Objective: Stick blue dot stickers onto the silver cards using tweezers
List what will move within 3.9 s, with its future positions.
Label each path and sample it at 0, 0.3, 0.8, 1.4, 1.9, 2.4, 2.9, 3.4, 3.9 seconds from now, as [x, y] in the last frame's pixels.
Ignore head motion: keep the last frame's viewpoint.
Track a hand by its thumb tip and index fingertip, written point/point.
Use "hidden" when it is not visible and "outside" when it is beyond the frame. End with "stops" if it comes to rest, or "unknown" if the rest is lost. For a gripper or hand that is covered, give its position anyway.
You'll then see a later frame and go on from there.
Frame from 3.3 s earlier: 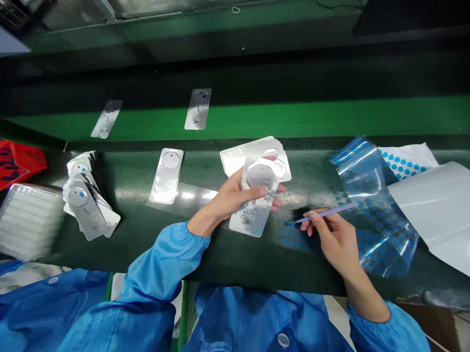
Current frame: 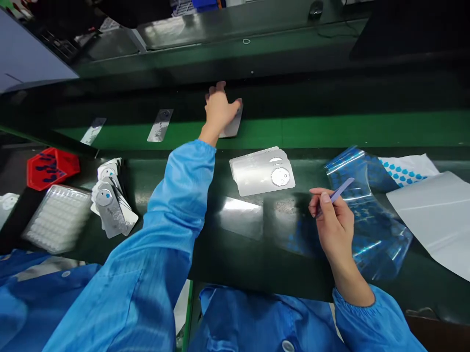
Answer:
purple tweezers: [336, 194] [345, 199] [351, 218] [329, 220] [319, 222] [337, 215] [330, 197] [329, 197] hidden
silver card: [236, 126] [223, 122] stops
silver card: [266, 179] [272, 177] [272, 177] [272, 178] [267, 196] [270, 216] [271, 224] [272, 224] [273, 218]
blue dot sticker: hidden hidden hidden hidden hidden [295, 230] [285, 216] [286, 216] [282, 205]
right hand: [322, 193]/[308, 194] [329, 194]/[315, 198] [325, 215]/[322, 212] [310, 220]/[306, 223] [301, 223]/[301, 230] [319, 214]/[314, 223] [308, 198]/[307, 207] [308, 198]/[306, 207] unknown

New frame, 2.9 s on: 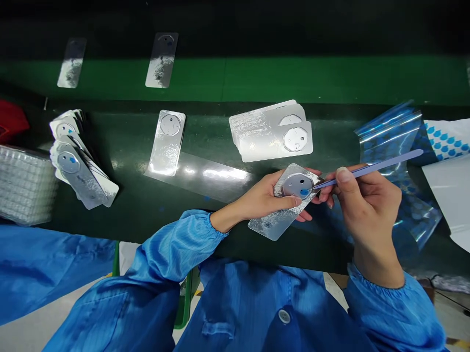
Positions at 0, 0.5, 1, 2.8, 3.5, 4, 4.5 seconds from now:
purple tweezers: [367, 170] [366, 170] hidden [372, 168] [333, 211] [336, 210] [369, 171]
silver card: [283, 201] [284, 202] [289, 195] [211, 51] stops
silver card: [277, 142] [277, 142] [277, 142] [277, 142] [291, 165] [273, 186] [281, 202]
blue dot sticker: [304, 193] [304, 192] [299, 178] hidden [222, 36] stops
blue dot sticker: hidden hidden hidden hidden hidden [296, 224] [303, 194]
left hand: [312, 205]/[319, 174] [312, 206]/[320, 176] [310, 188]/[308, 153] [302, 105]/[289, 90] [312, 166]/[320, 156] [301, 179]/[307, 156] [311, 206]/[320, 180]

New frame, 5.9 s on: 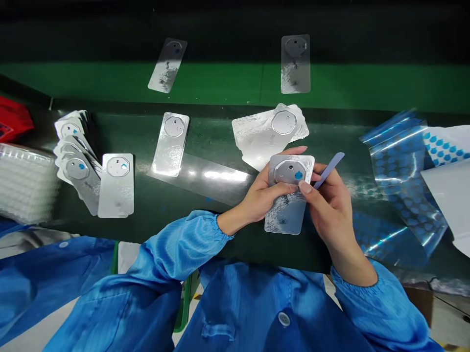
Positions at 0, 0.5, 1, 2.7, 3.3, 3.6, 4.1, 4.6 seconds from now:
purple tweezers: [327, 173] [330, 174] [328, 172] [344, 190] [350, 170] [340, 152] [340, 159] [347, 159]
silver card: [289, 195] [288, 199] [289, 199] outside stops
silver card: [296, 64] [296, 64] [296, 64] [254, 17] [266, 97] [272, 134] [280, 193] [281, 196]
left hand: [306, 187]/[304, 149] [308, 189]/[307, 156] [307, 191]/[306, 158] [267, 30]/[265, 20] unknown
right hand: [302, 182]/[302, 170] [298, 180]/[300, 175] [297, 182]/[300, 176] [328, 188]/[317, 193] [356, 155]/[326, 173] [342, 141]/[314, 158] [340, 148]/[317, 164] [331, 156]/[315, 168]

